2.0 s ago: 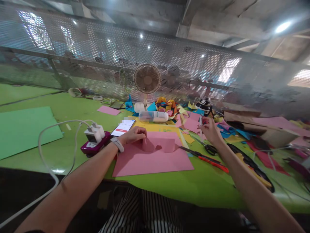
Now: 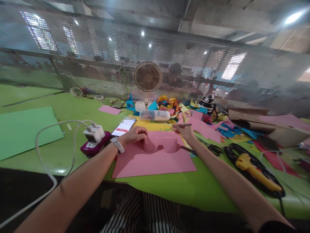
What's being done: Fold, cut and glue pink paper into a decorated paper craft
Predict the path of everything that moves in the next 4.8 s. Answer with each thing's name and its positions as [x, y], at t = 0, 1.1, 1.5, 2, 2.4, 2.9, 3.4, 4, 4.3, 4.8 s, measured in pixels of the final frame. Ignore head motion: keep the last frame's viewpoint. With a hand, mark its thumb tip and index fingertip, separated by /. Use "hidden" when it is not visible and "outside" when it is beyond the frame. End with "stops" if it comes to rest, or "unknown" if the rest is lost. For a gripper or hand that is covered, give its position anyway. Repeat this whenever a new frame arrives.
metal tweezers: [183, 126] [184, 125] [184, 125] [184, 125] [184, 125] [185, 125] [192, 121] stops
left hand: [147, 139]/[148, 140] [148, 139]/[148, 140] [148, 139]/[148, 140] [149, 139]/[149, 140] [148, 139]/[148, 140] [149, 139]/[149, 140] [149, 138]/[149, 140] [149, 138]/[149, 140] [149, 138]/[149, 139] [149, 129]/[148, 131]
right hand: [174, 125]/[174, 126] [175, 124]/[176, 126] [174, 125]/[175, 127] [175, 125]/[176, 127] [175, 125]/[175, 127] [175, 124]/[176, 127] [183, 120]/[184, 123] [182, 123]/[182, 126] [181, 123]/[182, 125] [182, 119]/[182, 122]

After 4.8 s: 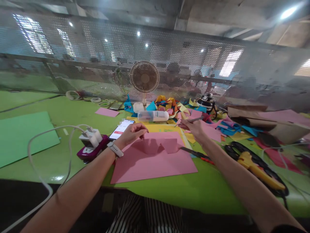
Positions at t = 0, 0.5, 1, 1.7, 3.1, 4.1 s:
metal tweezers: [190, 121] [178, 127] [178, 128] [179, 128] [172, 134] [167, 135]
left hand: [147, 131]/[147, 133] [156, 136]/[156, 138] [157, 137]/[156, 138] [155, 138]/[155, 139] [146, 141]/[151, 138] [149, 146]/[150, 146]
right hand: [181, 119]/[181, 122] [169, 126]/[168, 128] [169, 128]/[168, 128] [170, 128]/[168, 128] [163, 134]/[162, 135] [159, 136]/[160, 136]

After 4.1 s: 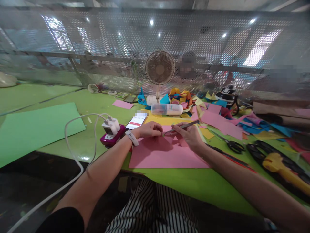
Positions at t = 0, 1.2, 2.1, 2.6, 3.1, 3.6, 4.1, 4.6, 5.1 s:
metal tweezers: [183, 127] [183, 127] [183, 127] [205, 116] [205, 130] [208, 137] stops
folded pink paper cutout: [172, 138] [173, 137] [173, 137] [178, 136] [180, 135] [184, 136] [184, 136] [178, 141] [174, 143]
right hand: [174, 127]/[174, 128] [174, 127]/[174, 128] [174, 127]/[174, 128] [200, 110]/[197, 111] [207, 133]/[201, 130] [225, 130]/[216, 126] [251, 140]/[249, 141] unknown

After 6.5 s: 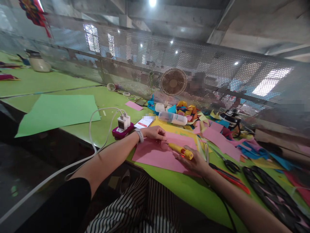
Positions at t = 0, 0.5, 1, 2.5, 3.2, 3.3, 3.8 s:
metal tweezers: [207, 152] [207, 152] [207, 152] [207, 152] [207, 152] [207, 145] [212, 138]
yellow hot glue gun: [181, 151] [181, 151] [181, 151] [252, 168] [269, 186] stops
right hand: [178, 158]/[181, 157] [177, 157]/[179, 156] [177, 157]/[176, 154] [244, 170]/[252, 170] [209, 148]/[218, 157] [203, 148]/[212, 156] [213, 139]/[214, 140]

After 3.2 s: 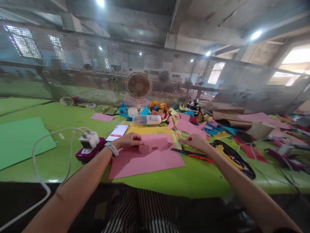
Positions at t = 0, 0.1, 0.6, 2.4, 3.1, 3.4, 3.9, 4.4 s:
metal tweezers: [181, 139] [181, 138] [182, 131] hidden [171, 127] [172, 127] [175, 123] [163, 141]
right hand: [183, 141]/[191, 146] [178, 142]/[187, 146] [183, 132]/[185, 132] unknown

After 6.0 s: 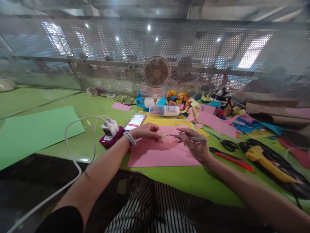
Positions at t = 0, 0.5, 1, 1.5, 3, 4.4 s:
metal tweezers: [187, 137] [187, 137] [187, 137] [182, 136] [188, 142] [188, 130]
folded pink paper cutout: [169, 138] [169, 138] [169, 138] [171, 142] [173, 132] [175, 138]
left hand: [162, 138]/[158, 136] [162, 138]/[160, 137] [163, 139]/[159, 136] [165, 144]/[162, 141] [163, 137]/[164, 131] [165, 141]/[167, 133]
right hand: [181, 135]/[178, 130] [181, 135]/[178, 130] [180, 136]/[178, 131] [176, 140]/[172, 129] [187, 141]/[182, 143] [184, 130]/[182, 130]

